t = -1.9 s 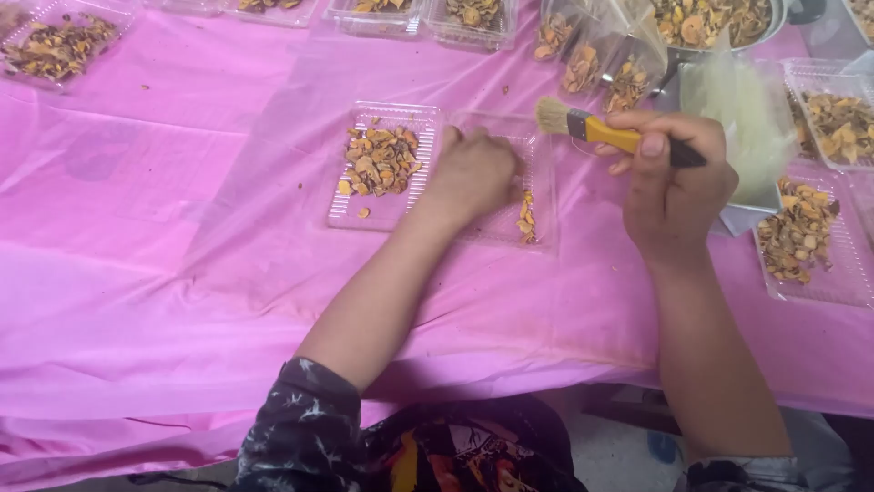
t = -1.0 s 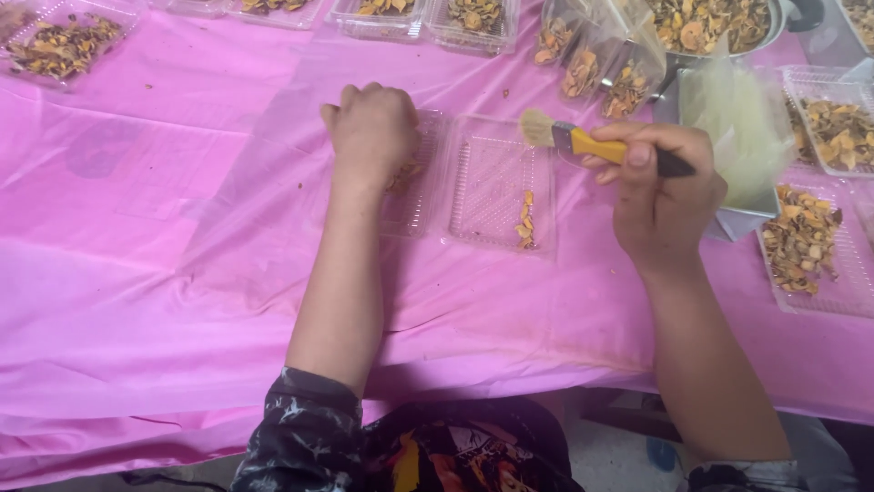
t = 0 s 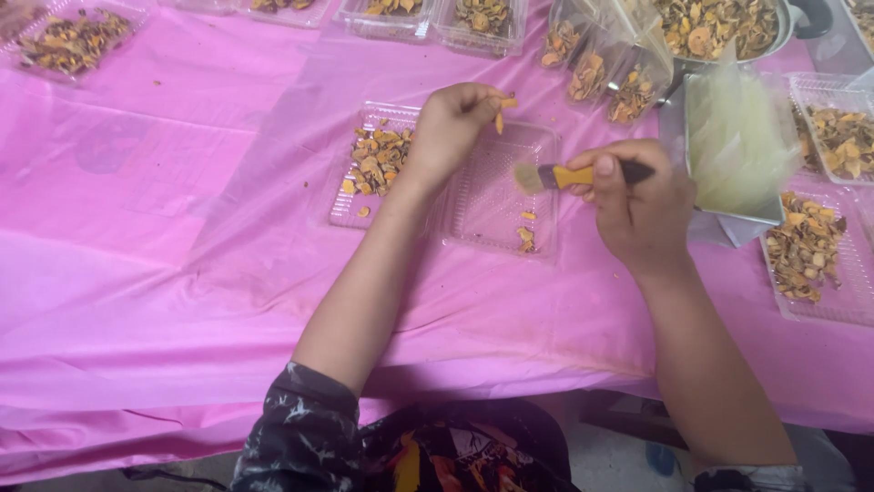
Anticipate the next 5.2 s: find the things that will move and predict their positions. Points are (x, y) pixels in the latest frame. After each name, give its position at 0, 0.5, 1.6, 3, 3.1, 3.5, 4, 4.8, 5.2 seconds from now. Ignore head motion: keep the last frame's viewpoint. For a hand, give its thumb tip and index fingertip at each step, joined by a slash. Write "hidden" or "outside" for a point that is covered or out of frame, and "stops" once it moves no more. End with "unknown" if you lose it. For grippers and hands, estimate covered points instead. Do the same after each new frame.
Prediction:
yellow-handled paintbrush: (579, 175) (560, 171) (598, 161) (593, 173) (596, 182) (589, 170) (601, 158) (585, 159) (612, 159)
left hand: (500, 98)/(503, 124) (482, 84)/(494, 83) (508, 122)/(504, 142) (511, 129)/(518, 132) (516, 116)/(517, 121) (492, 99)/(481, 96) (531, 246)/(524, 219) (508, 114)/(513, 122) (408, 152)/(414, 167)
right hand: (605, 155)/(591, 161) (596, 173)/(574, 165) (648, 175)/(619, 158) (636, 180)/(602, 168) (637, 178)/(602, 168) (621, 167)/(599, 154) (636, 161)/(624, 145) (623, 191)/(615, 164) (648, 170)/(636, 151)

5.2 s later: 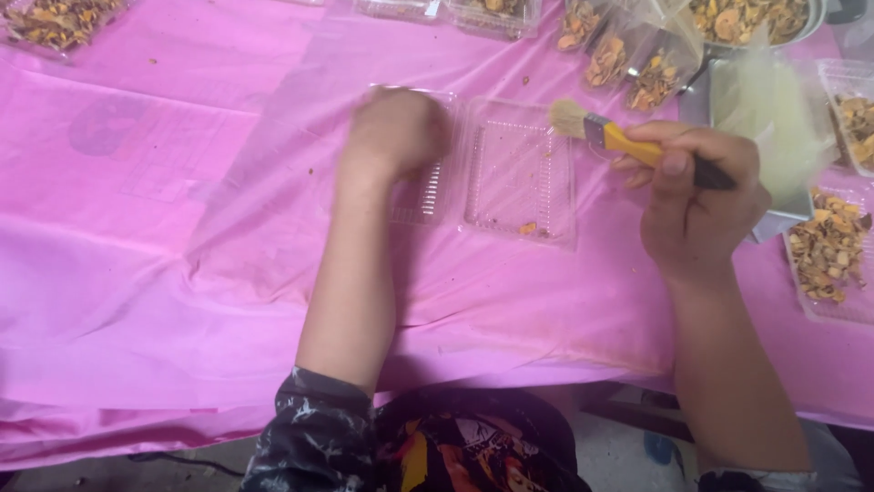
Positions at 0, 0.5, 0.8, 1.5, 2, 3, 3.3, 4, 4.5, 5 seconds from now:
yellow-handled paintbrush: (639, 148) (648, 149) (651, 169) (688, 139) (716, 131) (528, 173) (552, 167) stops
open clear plastic clamshell tray: (455, 164) (455, 164) (455, 164) (455, 164) (455, 164) (459, 165) (461, 165) (495, 163) stops
left hand: (417, 138)/(422, 154) (510, 193)/(509, 193) (533, 110)/(534, 120) (523, 132)/(530, 146) (539, 142)/(545, 146) (359, 104)/(376, 91) (353, 107)/(351, 106) (400, 136)/(385, 107) (393, 132)/(383, 108) (394, 119)/(385, 121)
right hand: (681, 159)/(666, 139) (693, 154)/(660, 140) (710, 167)/(669, 151) (737, 123)/(678, 122) (766, 125)/(727, 108) (507, 220)/(517, 187) (700, 93)/(738, 79) (743, 138)/(767, 121) (766, 106)/(777, 96) (764, 118)/(771, 117)

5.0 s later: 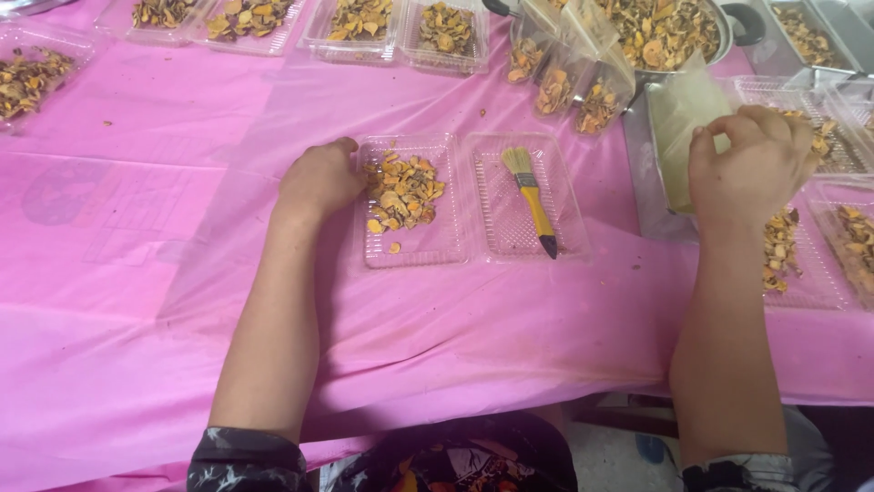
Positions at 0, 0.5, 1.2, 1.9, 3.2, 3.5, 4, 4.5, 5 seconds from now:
small clear plastic bag: hidden (639, 104) (409, 115) (438, 151) (352, 184) (368, 185) (378, 164) (379, 160) (391, 155)
bunch of dried orange slices: (403, 191) (403, 191) (403, 191) hidden (389, 186) (403, 190) (405, 192) (399, 178) (403, 167)
left hand: (365, 161)/(355, 163) (484, 171)/(432, 98) (450, 162)/(366, 60) (459, 182)/(422, 91) (356, 214)/(364, 156) (376, 216)/(374, 157) (398, 203)/(380, 134) (405, 191)/(381, 132) (408, 190)/(388, 127)
right hand: (704, 135)/(710, 134) (771, 90)/(763, 93) (426, 92)/(420, 69) (453, 144)/(434, 130) (401, 209)/(389, 180) (410, 192)/(399, 171) (417, 158)/(404, 140) (410, 156)/(393, 140) (437, 140)/(410, 118)

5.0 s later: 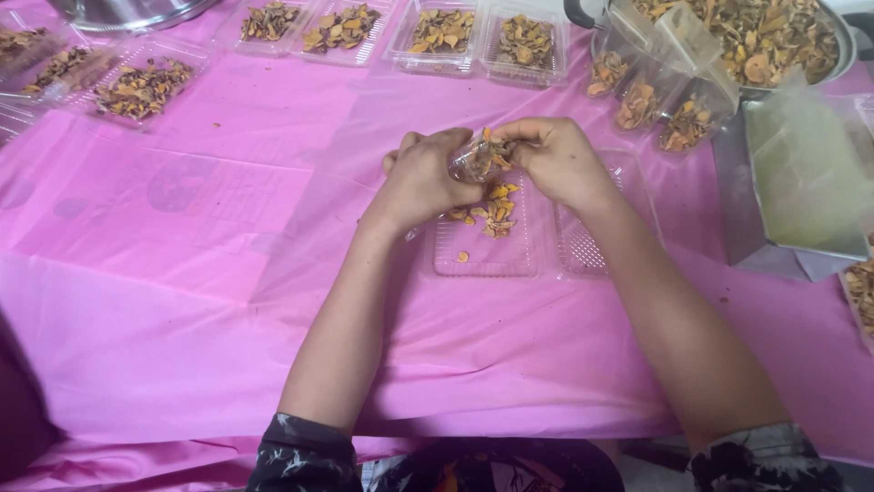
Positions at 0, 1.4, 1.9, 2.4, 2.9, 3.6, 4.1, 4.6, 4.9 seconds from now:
small clear plastic bag: (470, 164) (484, 162) (466, 156) (455, 192) (625, 142) (606, 116) (619, 103) (521, 157) (522, 149)
bunch of dried orange slices: (489, 178) (493, 184) (456, 198) stops
left hand: (484, 200)/(468, 137) (495, 197)/(489, 126) (466, 148)/(495, 112) (460, 143)/(520, 112) (395, 88)/(421, 68) (413, 108)/(435, 92) (411, 104)/(418, 82) (562, 206)/(485, 101) (539, 186)/(493, 107)
right hand: (516, 152)/(491, 129) (519, 143)/(509, 130) (536, 97)/(552, 85) (484, 197)/(477, 183) (643, 106)/(654, 115) (667, 63)/(687, 95) (609, 96)/(670, 128) (522, 128)/(550, 156) (546, 107)/(528, 146)

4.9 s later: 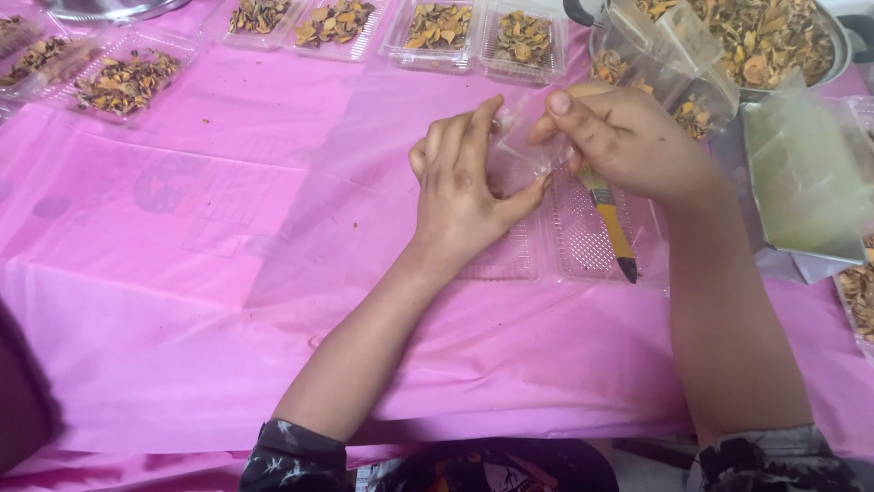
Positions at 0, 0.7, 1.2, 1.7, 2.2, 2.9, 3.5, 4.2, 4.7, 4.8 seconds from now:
small clear plastic bag: (526, 148) (426, 154) (452, 183) (462, 161) (479, 162) (415, 138) (458, 176) (461, 169) (440, 157) (427, 129)
bunch of dried orange slices: (458, 202) (455, 201) (497, 212) (501, 208) (515, 208) (480, 210) (501, 187) (501, 174) (446, 168) (432, 144)
left hand: (542, 185)/(496, 104) (435, 191)/(415, 127) (452, 225)/(451, 157) (468, 194)/(455, 125) (483, 205)/(479, 119) (439, 156)/(402, 84) (457, 218)/(448, 142) (480, 205)/(462, 146) (459, 168)/(441, 101) (431, 129)/(424, 76)
right hand: (551, 105)/(531, 144) (445, 222)/(443, 182) (495, 172)/(485, 157) (514, 156)/(478, 137) (514, 144)/(503, 130) (505, 242)/(466, 206) (509, 184)/(489, 167) (518, 169)/(489, 121) (541, 129)/(531, 105) (527, 151)/(506, 127)

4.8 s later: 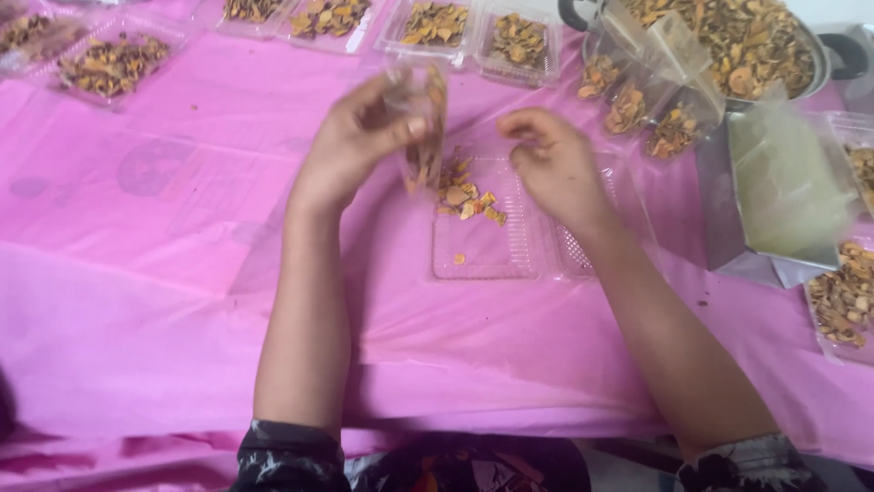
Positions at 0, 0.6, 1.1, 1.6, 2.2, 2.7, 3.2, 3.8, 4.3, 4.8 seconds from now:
small clear plastic bag: (421, 126) (437, 161) (468, 161) (412, 122) (414, 135) (460, 155) (424, 134) (469, 169) (478, 173) (458, 153)
bunch of dried orange slices: (426, 137) (470, 207) (482, 156) (407, 124) (407, 138) (444, 163) (419, 139) (456, 176) (480, 176) (457, 153)
left hand: (425, 126)/(420, 74) (437, 196)/(423, 140) (478, 202)/(458, 134) (442, 131)/(391, 62) (443, 147)/(394, 76) (460, 191)/(448, 110) (443, 156)/(407, 79) (460, 201)/(463, 125) (480, 208)/(477, 129) (476, 182)/(456, 97)
right hand: (519, 153)/(499, 128) (487, 201)/(463, 204) (509, 144)/(491, 115) (461, 171)/(449, 144) (455, 196)/(447, 202) (499, 138)/(486, 110) (504, 229)/(465, 199) (517, 177)/(504, 154) (523, 172)/(496, 150) (544, 155)/(526, 137)

